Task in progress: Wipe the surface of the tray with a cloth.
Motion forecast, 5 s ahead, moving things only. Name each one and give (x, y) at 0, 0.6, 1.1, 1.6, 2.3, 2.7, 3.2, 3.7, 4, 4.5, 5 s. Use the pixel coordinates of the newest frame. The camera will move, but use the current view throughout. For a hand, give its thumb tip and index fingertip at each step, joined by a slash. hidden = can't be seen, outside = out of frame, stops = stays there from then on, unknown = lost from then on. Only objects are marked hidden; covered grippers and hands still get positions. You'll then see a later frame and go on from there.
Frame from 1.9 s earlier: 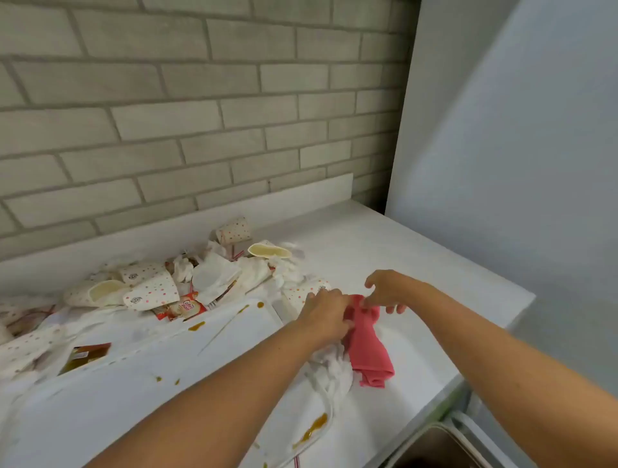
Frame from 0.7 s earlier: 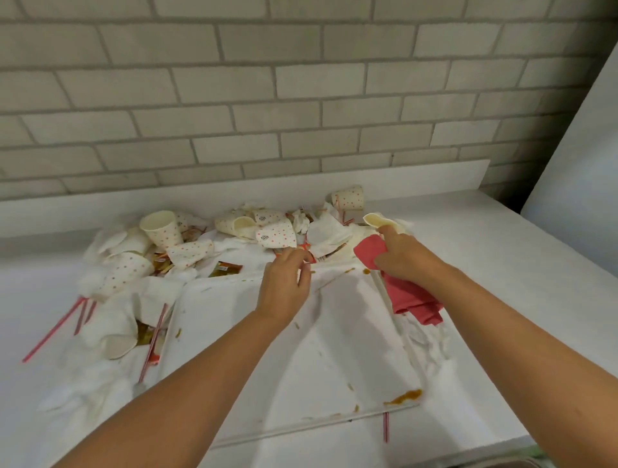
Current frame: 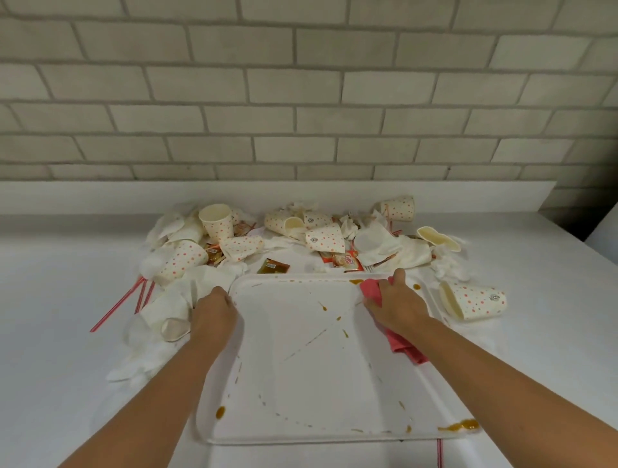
red cleaning cloth: (396, 328) (397, 321) (349, 315) (335, 310) (298, 302) (269, 319) (262, 304) (290, 315) (256, 323) (283, 328) (288, 355)
white plastic tray: (333, 355) (330, 351) (323, 348) (325, 347) (329, 344) (327, 342) (329, 339) (328, 338) (328, 337) stops
left hand: (221, 297)/(224, 303) (229, 282)/(232, 302) (227, 283)/(239, 288) (228, 282)/(233, 269) (226, 277)/(234, 271) (221, 274)/(235, 270) (222, 274)/(233, 268) (221, 275)/(230, 270) (219, 274)/(230, 270) (226, 281)/(229, 272) (228, 282)/(229, 272)
right hand: (366, 291)/(381, 286) (386, 284)/(387, 281) (333, 284)/(325, 273) (324, 276)/(319, 267) (290, 272)/(288, 269) (244, 303)/(234, 301) (253, 280)/(248, 274) (272, 298)/(258, 294) (237, 307)/(227, 307) (267, 310)/(258, 307) (278, 359)/(265, 364)

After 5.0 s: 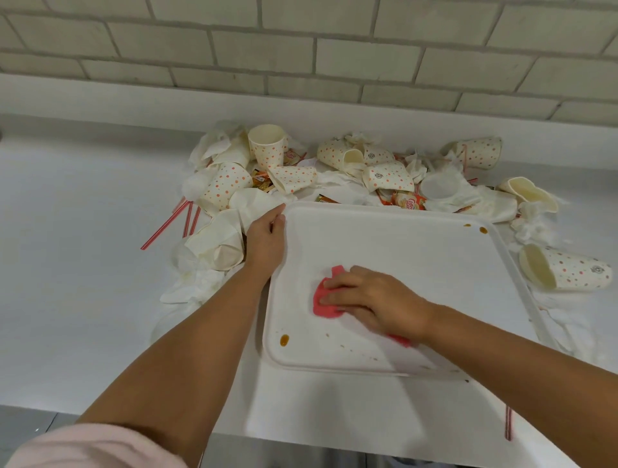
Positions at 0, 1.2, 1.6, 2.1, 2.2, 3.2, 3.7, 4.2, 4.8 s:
red cleaning cloth: (348, 302) (363, 337) (338, 297) (389, 298) (390, 295) (390, 293) (404, 260) (447, 258) (462, 257)
white plastic tray: (396, 288) (397, 284) (395, 289) (392, 293) (388, 294) (382, 294) (379, 292) (381, 288) (380, 284)
left hand: (280, 216)/(280, 205) (280, 216)/(280, 205) (281, 216)/(281, 206) (281, 215)/(280, 206) (280, 215)/(278, 207) (399, 244)/(391, 231) (421, 219)/(415, 212) (470, 239)/(477, 228) (475, 231)/(489, 216)
right hand: (338, 305)/(321, 307) (351, 352)/(334, 357) (318, 295)/(309, 294) (370, 254)/(371, 226) (381, 247)/(379, 222) (527, 274)/(512, 245) (521, 261)/(508, 253) (521, 263)/(508, 253) (519, 267)/(504, 259)

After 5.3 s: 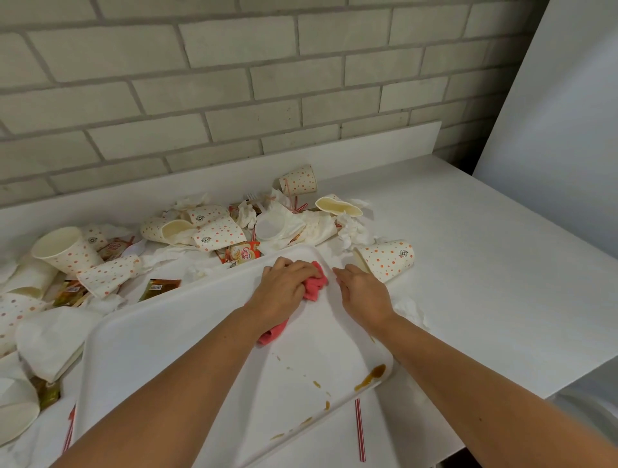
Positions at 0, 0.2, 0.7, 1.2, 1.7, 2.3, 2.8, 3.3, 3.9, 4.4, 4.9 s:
red cleaning cloth: (295, 301) (289, 291) (307, 297) (283, 301) (263, 341) (274, 384) (276, 376) (327, 353) (326, 367) (316, 367) (320, 363)
left hand: (300, 282)/(323, 270) (286, 265)/(299, 250) (310, 274)/(329, 255) (280, 278)/(297, 257) (270, 327)/(294, 306) (282, 375)/(309, 360) (287, 361)/(313, 340) (351, 332)/(366, 316) (351, 345)/(371, 334) (335, 367)/(365, 367) (345, 368)/(377, 367)
right hand: (345, 277)/(337, 273) (344, 275)/(338, 275) (345, 277)/(337, 279) (345, 277)/(339, 278) (342, 275)/(340, 279) (342, 274)/(337, 273) (357, 302)/(357, 297) (353, 300)/(351, 302) (352, 300)/(352, 307) (356, 303)/(355, 304) (356, 302)/(349, 294)

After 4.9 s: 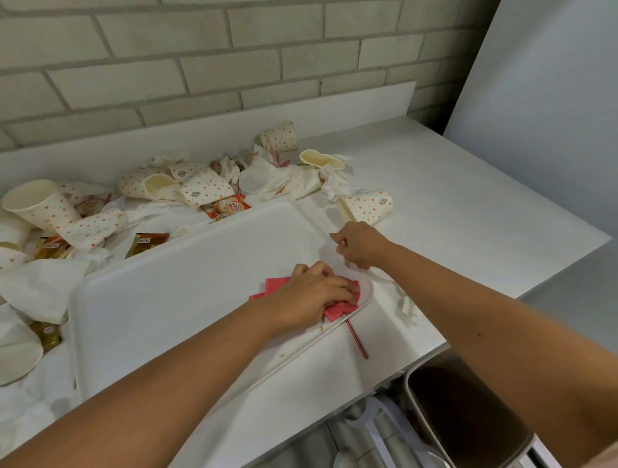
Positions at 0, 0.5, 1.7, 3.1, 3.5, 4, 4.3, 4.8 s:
red cleaning cloth: (311, 298) (300, 300) (291, 289) (267, 304) (198, 287) (75, 228) (41, 152) (165, 91)
white plastic tray: (220, 307) (225, 316) (209, 287) (207, 263) (210, 247) (194, 201) (177, 197) (141, 193)
left hand: (334, 297)/(362, 295) (152, 283)/(161, 276) (42, 253)/(54, 248) (18, 220)/(27, 213) (30, 218)/(89, 208) outside/(71, 187) outside/(17, 138) outside
right hand: (342, 245)/(334, 240) (292, 258)/(284, 244) (323, 308)/(282, 267) (283, 327)/(281, 291) (209, 307)/(197, 262) (65, 251)/(29, 218) (50, 179)/(5, 130) (187, 103)/(156, 50)

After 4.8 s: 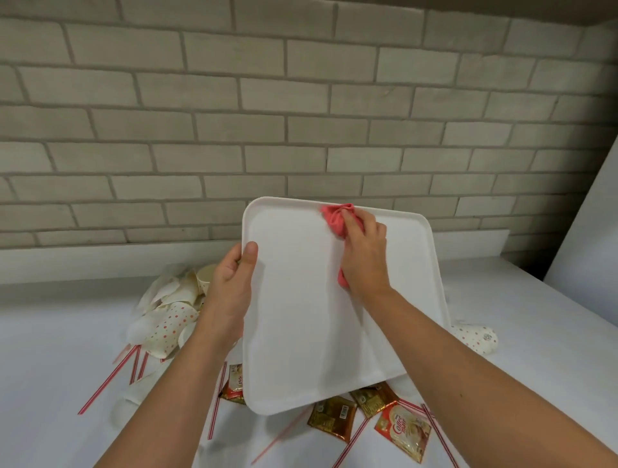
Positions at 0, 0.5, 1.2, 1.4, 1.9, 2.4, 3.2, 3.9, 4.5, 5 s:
red cleaning cloth: (342, 232) (422, 244) (283, 348) (347, 339) (434, 306) (373, 385) (531, 358) outside outside (614, 373)
white plastic tray: (338, 297) (337, 290) (322, 272) (315, 277) (322, 287) (326, 282) (445, 228) (558, 272) (550, 300) (535, 304)
left hand: (254, 242)/(271, 240) (248, 229)/(265, 224) (231, 239)/(256, 245) (231, 235)/(257, 245) (221, 237)/(247, 249) (243, 233)/(262, 258) (394, 235)/(378, 214) (530, 285)/(522, 269) (540, 314)/(551, 329) (527, 344)/(547, 352)
right hand: (353, 240)/(343, 210) (427, 228)/(424, 216) (292, 358)/(280, 350) (337, 333)/(333, 326) (429, 281)/(430, 274) (350, 356)/(349, 336) (512, 328)/(494, 317) outside outside (601, 352)/outside

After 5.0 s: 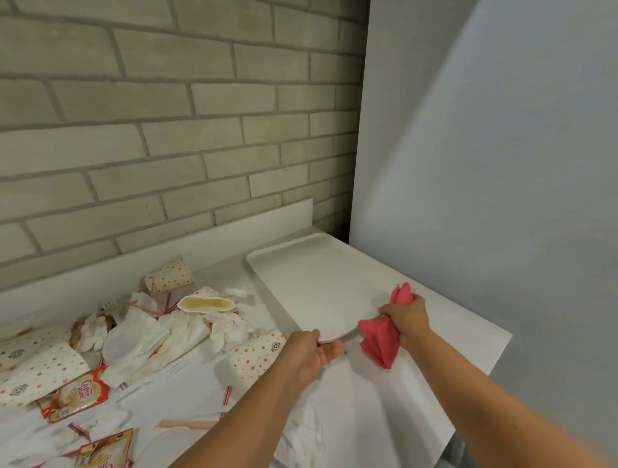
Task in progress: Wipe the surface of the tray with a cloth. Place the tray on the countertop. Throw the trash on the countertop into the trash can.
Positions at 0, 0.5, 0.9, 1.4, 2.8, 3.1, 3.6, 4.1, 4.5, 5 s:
red cleaning cloth: (385, 331) (375, 331) (380, 334) (381, 362) (375, 368) stops
white plastic tray: (323, 281) (316, 279) (311, 278) (312, 280) (307, 284) stops
polka-dot paper cup: (257, 357) (257, 357) (257, 357) (257, 357) (331, 404) outside outside outside outside hidden
crumpled white napkin: (301, 437) (301, 437) (301, 437) (301, 437) outside outside outside outside outside hidden
left hand: (317, 333)/(331, 338) (312, 336)/(290, 320) (311, 339)/(298, 329) (305, 333)/(297, 329) (346, 423)/(315, 345) outside outside outside outside outside
right hand: (377, 311)/(401, 299) (366, 313)/(388, 302) (363, 320)/(371, 301) (353, 361)/(339, 330) (375, 441)/(385, 455) outside outside outside outside outside

